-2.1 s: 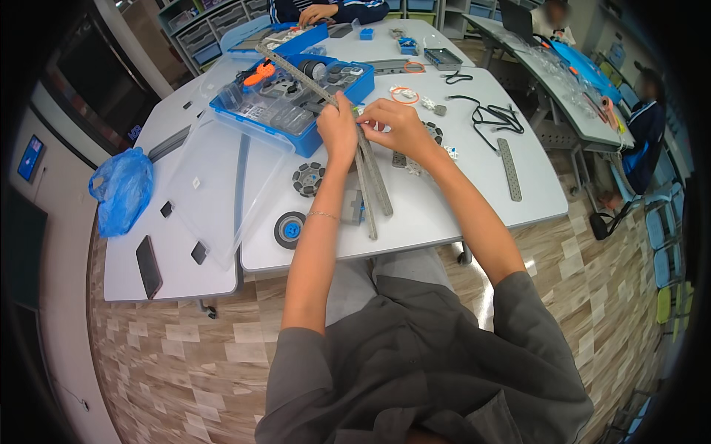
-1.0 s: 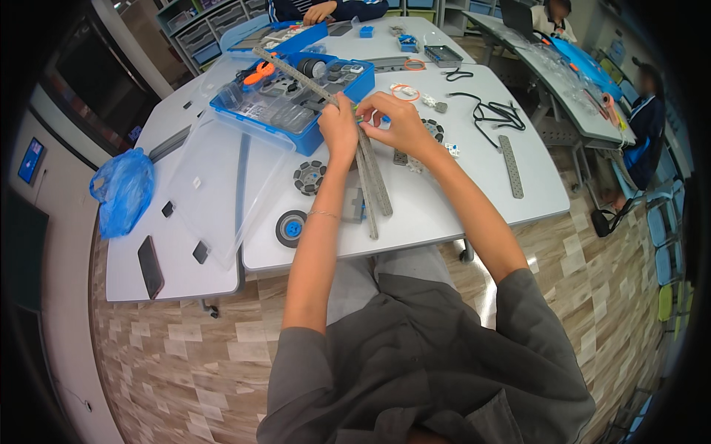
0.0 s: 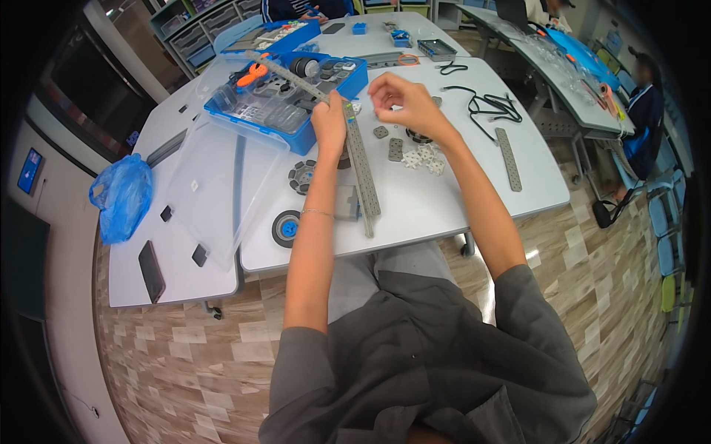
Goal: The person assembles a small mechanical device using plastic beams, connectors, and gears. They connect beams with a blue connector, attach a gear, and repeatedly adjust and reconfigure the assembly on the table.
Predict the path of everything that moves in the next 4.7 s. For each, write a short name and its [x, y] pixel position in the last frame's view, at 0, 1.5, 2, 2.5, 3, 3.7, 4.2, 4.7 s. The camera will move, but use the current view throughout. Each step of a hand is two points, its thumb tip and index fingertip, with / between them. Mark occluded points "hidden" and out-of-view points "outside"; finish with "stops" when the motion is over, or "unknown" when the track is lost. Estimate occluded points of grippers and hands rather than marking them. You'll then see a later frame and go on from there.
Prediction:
grey beam assembly with blue gears: [351, 124] [363, 98] [362, 105] [361, 111] [364, 111] [356, 116] [355, 110] [366, 120]
left hand: [338, 90]/[348, 106] [355, 81]/[359, 104] [351, 91]/[354, 110] [340, 91]/[350, 110] [345, 91]/[353, 111] [328, 96]/[338, 107] [326, 90]/[341, 99] [342, 92]/[352, 100]
right hand: [376, 113]/[372, 97] [377, 104]/[386, 110] [375, 110]/[385, 118] [369, 103]/[368, 108] [370, 105]/[371, 116] [381, 100]/[380, 104] [388, 87]/[387, 94] [366, 127]/[376, 123]

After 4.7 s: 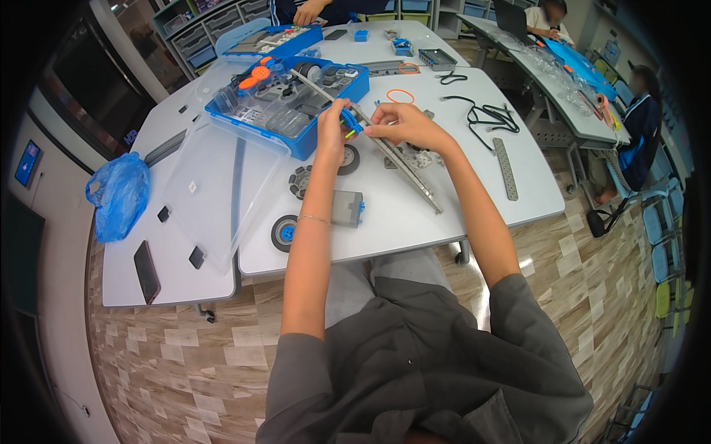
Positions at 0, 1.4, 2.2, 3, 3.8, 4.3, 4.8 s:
grey beam assembly with blue gears: [367, 128] [349, 108] [375, 107] [383, 119] [385, 125] [390, 115] [389, 114]
left hand: [344, 98]/[354, 106] [328, 93]/[341, 105] [354, 94]/[365, 99] [377, 113]/[366, 100] [373, 109]/[365, 91] [383, 109]/[371, 91] [394, 117]/[376, 101]
right hand: [367, 134]/[377, 131] [355, 121]/[368, 123] [381, 103]/[377, 114] [373, 100]/[372, 110] [368, 99]/[373, 95] [381, 94]/[377, 97] [381, 93]/[377, 107]

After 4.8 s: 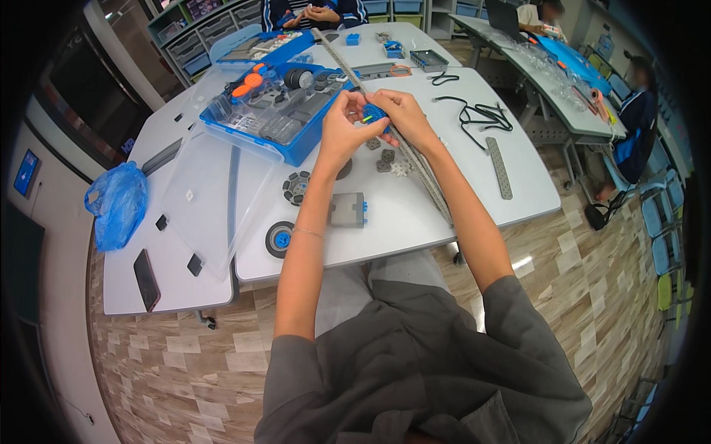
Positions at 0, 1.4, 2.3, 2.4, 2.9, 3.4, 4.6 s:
grey beam assembly with blue gears: [380, 118] [388, 119] [387, 132] [385, 132] [390, 122] stops
right hand: [371, 97]/[368, 111] [372, 93]/[382, 107] [363, 98]/[376, 108] [363, 97]/[375, 107] [374, 91]/[380, 106] [367, 103]/[374, 116] [372, 97]/[378, 112]

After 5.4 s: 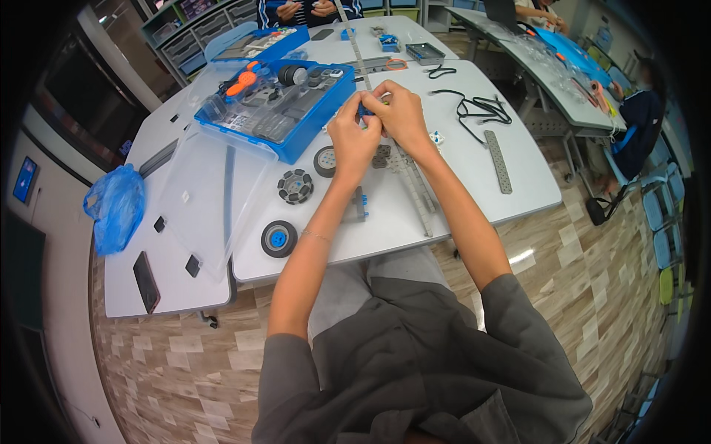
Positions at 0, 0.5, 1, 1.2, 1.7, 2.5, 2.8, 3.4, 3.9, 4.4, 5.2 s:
left hand: [368, 114]/[364, 91] [381, 116]/[372, 98] [380, 122]/[370, 103] [379, 121]/[370, 102] [384, 123]/[372, 104] [381, 118]/[369, 103] [376, 108]/[360, 98] [385, 116]/[371, 98] [381, 114]/[369, 107] [366, 105]/[366, 117] [369, 102]/[373, 107]
right hand: [361, 96]/[374, 104] [372, 94]/[379, 100] [368, 102]/[376, 110] [370, 101]/[378, 109] [373, 98]/[376, 109] [368, 97]/[373, 115] [368, 95]/[372, 106] [370, 93]/[378, 108] [369, 95]/[375, 110] [364, 95]/[372, 113] [374, 86]/[379, 105]

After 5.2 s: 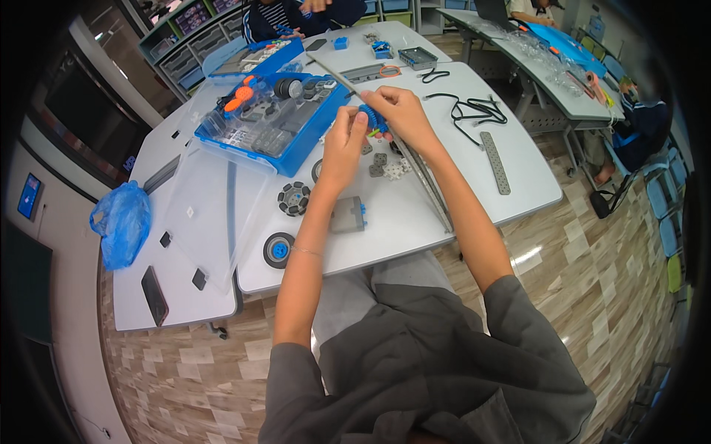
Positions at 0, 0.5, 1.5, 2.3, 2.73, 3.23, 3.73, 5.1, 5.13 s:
left hand: [361, 112]/[366, 116] [359, 110]/[367, 107] [380, 119]/[366, 108] [364, 119]/[357, 97] [372, 123]/[362, 99] [372, 126]/[361, 105] [353, 106]/[360, 104] [373, 131]/[363, 105] [373, 131]/[362, 104]

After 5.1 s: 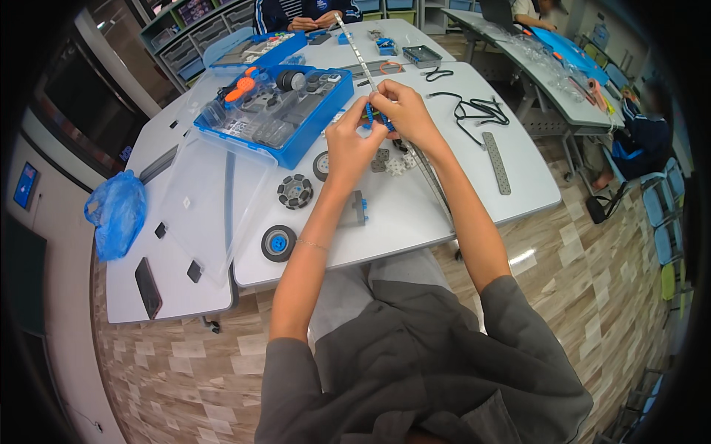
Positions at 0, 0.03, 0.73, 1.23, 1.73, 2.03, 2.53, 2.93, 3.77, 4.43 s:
left hand: [377, 122]/[367, 95] [377, 122]/[367, 95] [383, 118]/[371, 99] [379, 119]/[372, 99] [384, 117]/[369, 101] [382, 119]/[371, 101] [380, 115]/[373, 101] [350, 95]/[367, 105] [358, 96]/[370, 104] [372, 118]/[374, 109]

